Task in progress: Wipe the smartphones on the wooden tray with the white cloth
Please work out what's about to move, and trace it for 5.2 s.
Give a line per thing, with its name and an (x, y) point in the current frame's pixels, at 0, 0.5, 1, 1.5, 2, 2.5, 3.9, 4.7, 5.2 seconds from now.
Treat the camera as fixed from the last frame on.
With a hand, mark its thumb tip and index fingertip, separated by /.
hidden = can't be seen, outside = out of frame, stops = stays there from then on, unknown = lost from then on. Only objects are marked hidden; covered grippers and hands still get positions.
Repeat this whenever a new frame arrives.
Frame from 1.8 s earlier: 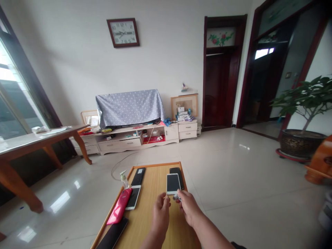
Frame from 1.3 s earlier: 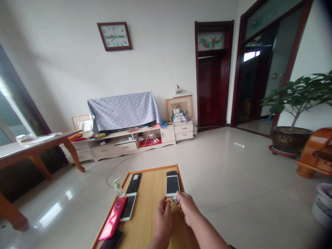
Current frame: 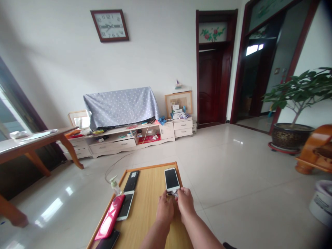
large black smartphone: (107, 241) (107, 241) (107, 241) (107, 241) (107, 241) (110, 248) outside outside (152, 248)
small white cloth: (174, 194) (172, 194) (174, 194) (162, 220) (156, 248) outside outside outside outside
left hand: (170, 197)/(167, 191) (168, 191)/(168, 189) (166, 192)/(165, 190) (163, 226)/(166, 221) outside outside outside outside outside
right hand: (175, 189)/(175, 189) (174, 190)/(175, 184) (176, 190)/(175, 188) (167, 215)/(165, 214) outside outside outside outside outside

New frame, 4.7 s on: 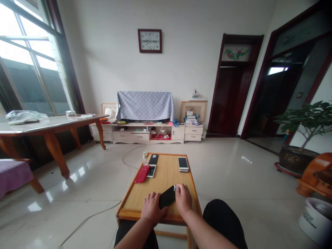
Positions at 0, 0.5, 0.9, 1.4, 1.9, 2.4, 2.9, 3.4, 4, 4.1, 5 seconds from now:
small white cloth: (175, 187) (173, 189) (168, 190) (173, 188) (176, 186) (175, 186) (176, 187) (176, 188) (177, 185) (178, 182) (163, 189)
left hand: (165, 208)/(162, 196) (166, 203)/(161, 193) (162, 202)/(161, 195) (165, 203)/(164, 194) (166, 202)/(163, 194) (167, 203)/(164, 193) (168, 203)/(162, 195) (169, 203)/(162, 198) (165, 202)/(161, 191) (165, 202)/(162, 190) (159, 201)/(158, 189)
right hand: (179, 189)/(176, 188) (176, 191)/(173, 190) (163, 199)/(159, 194) (166, 196)/(165, 190) (168, 193)/(169, 188) (170, 192)/(169, 187) (170, 194)/(170, 187) (171, 195)/(169, 190) (171, 189)/(170, 184) (170, 187)/(170, 182) (159, 195)/(156, 192)

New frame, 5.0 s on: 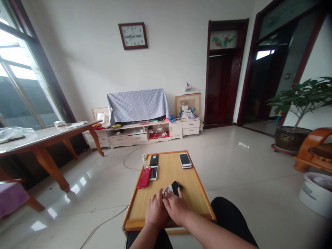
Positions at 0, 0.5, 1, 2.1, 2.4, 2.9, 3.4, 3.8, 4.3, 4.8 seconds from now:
small white cloth: (169, 190) (169, 189) (170, 187) (169, 189) (174, 185) (177, 184) (179, 185) (178, 188) (178, 191) (178, 191)
right hand: (165, 198)/(162, 195) (166, 199)/(162, 195) (166, 194)/(163, 191) (166, 197)/(163, 193) (168, 193)/(167, 188) (171, 191)/(169, 186) (174, 193)/(172, 188) (174, 197)/(171, 193) (174, 200)/(170, 196) (174, 201)/(170, 197)

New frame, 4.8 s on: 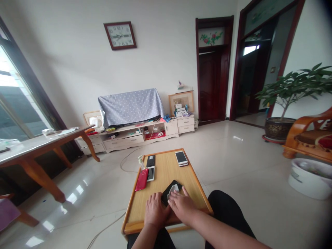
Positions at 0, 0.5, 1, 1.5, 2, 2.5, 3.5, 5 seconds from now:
small white cloth: (174, 190) (173, 191) (166, 190) (171, 188) (172, 189) (171, 188) (169, 187) (175, 181)
left hand: (167, 204)/(163, 196) (165, 206)/(162, 195) (164, 205)/(159, 189) (165, 205)/(161, 191) (166, 205)/(163, 196) (165, 204)/(162, 193) stops
right hand: (170, 199)/(167, 196) (169, 202)/(166, 198) (162, 200)/(158, 197) (168, 196)/(165, 193) (169, 200)/(166, 196) (168, 198)/(165, 194) (164, 196)/(162, 193) (168, 190)/(167, 184)

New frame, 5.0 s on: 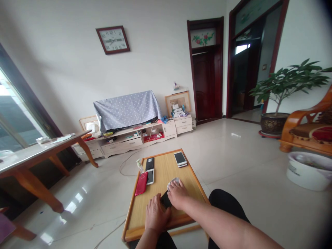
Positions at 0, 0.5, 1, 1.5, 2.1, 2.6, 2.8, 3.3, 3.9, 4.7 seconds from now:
small white cloth: (174, 183) (178, 182) (179, 185) (180, 186) (181, 185) (179, 185) (176, 188) (174, 186) (169, 189) (165, 191)
right hand: (167, 192)/(166, 186) (173, 190)/(171, 185) (174, 194)/(172, 190) (174, 195)/(173, 191) (175, 194)/(175, 190) (174, 192)/(172, 190) (168, 199)/(169, 194) (165, 197)/(166, 192) (165, 199)/(163, 193) (160, 201)/(158, 196)

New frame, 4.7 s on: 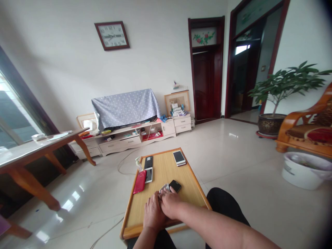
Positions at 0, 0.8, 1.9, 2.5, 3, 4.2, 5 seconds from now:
large black smartphone: (169, 192) (169, 193) (168, 194) (165, 198) stops
small white cloth: (164, 190) (172, 192) (165, 196) (169, 194) (173, 191) (169, 196) (168, 196)
left hand: (165, 206)/(160, 194) (165, 206)/(160, 195) (161, 210)/(159, 196) (162, 212)/(159, 201) (162, 214)/(159, 202) stops
right hand: (159, 200)/(157, 195) (170, 202)/(169, 192) (164, 209)/(159, 204) (164, 204)/(164, 200) (171, 198)/(172, 191) (165, 208)/(166, 200) (165, 203)/(164, 199)

